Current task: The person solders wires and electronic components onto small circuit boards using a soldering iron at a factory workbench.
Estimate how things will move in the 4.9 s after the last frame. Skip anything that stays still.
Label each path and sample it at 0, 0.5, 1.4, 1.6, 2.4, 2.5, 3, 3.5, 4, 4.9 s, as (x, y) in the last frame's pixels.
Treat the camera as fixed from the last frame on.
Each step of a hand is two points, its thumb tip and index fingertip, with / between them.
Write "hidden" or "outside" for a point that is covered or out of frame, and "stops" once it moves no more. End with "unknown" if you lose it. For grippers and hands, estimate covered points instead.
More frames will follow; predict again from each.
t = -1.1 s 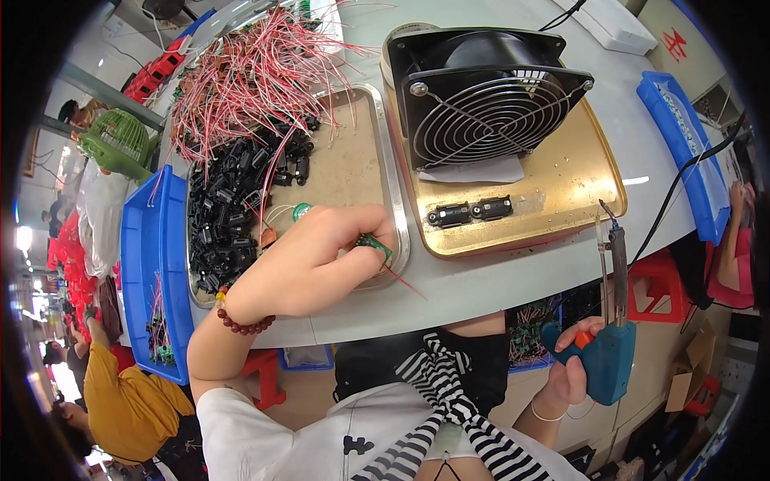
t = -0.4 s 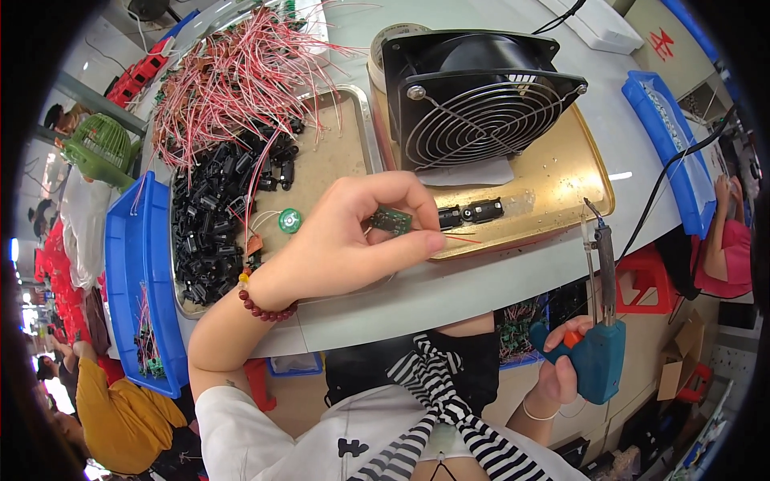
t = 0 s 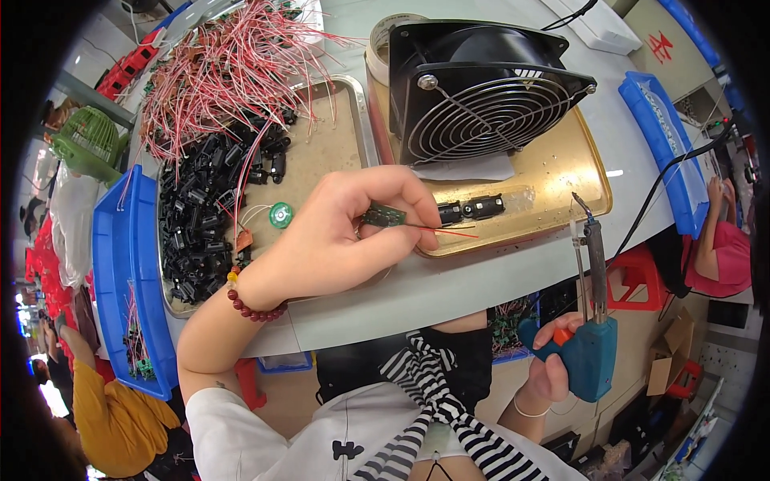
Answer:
teal soldering gun: (593, 333) (570, 350) (532, 350) (532, 351) (535, 346) (534, 346) (536, 344) (550, 347) stops
left hand: (405, 236)/(420, 229) (396, 218)/(412, 206) (420, 210)/(415, 205) (419, 210)/(412, 207) (424, 216)/(413, 212) (425, 216)/(414, 212) (422, 215)/(411, 212) (424, 213)/(413, 212) (424, 213)/(413, 212) (379, 209)/(394, 201)
right hand: (551, 360)/(575, 316) (530, 377)/(550, 333) (488, 372)/(502, 348) (488, 373)/(501, 349) (491, 371)/(500, 347) (492, 372)/(501, 346) (491, 375)/(505, 337) (503, 378)/(523, 330) stops

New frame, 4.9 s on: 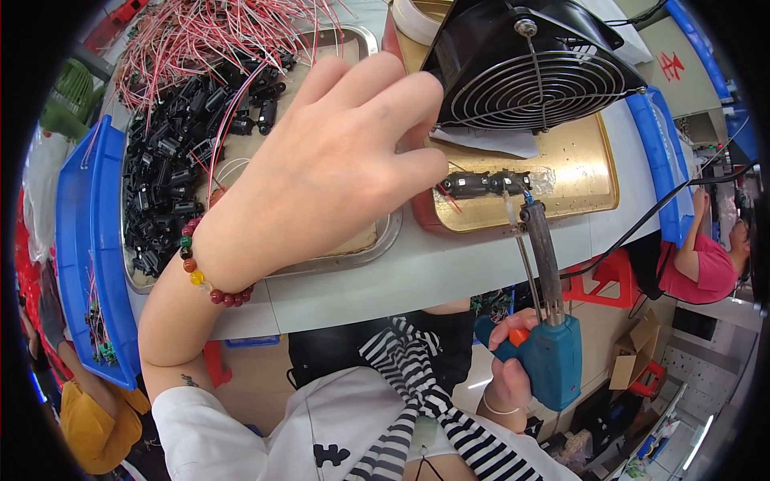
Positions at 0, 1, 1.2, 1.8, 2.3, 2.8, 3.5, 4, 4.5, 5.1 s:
teal soldering gun: (555, 333) (543, 334) (541, 333) (538, 331) (538, 331) (556, 333) (556, 330) (561, 327) (570, 323) (580, 306)
small green circuit board with wires: hidden (409, 109) (410, 109) (409, 111) (409, 111) (413, 113) (410, 112) (402, 159) (412, 206) (71, 268)
black plastic battery holder: (467, 185) (467, 185) (467, 185) (467, 185) (467, 185) (467, 185) (467, 185) (467, 185) (449, 188) (48, 271)
left hand: (393, 172)/(416, 165) (422, 178)/(418, 165) (423, 179)/(417, 166) (424, 180)/(415, 168) (423, 179)/(414, 168) (425, 182)/(416, 171) (422, 184)/(412, 168) (405, 185)/(380, 148) (370, 178)/(353, 153) (33, 280)/(34, 270)
right hand: (500, 364)/(525, 313) (499, 358)/(515, 325) (497, 356)/(513, 325) (495, 354)/(510, 324) (496, 353)/(510, 327) (515, 361)/(527, 313) (514, 358)/(530, 312) (521, 357)/(539, 309) (530, 354)/(546, 308) (545, 337)/(562, 288)

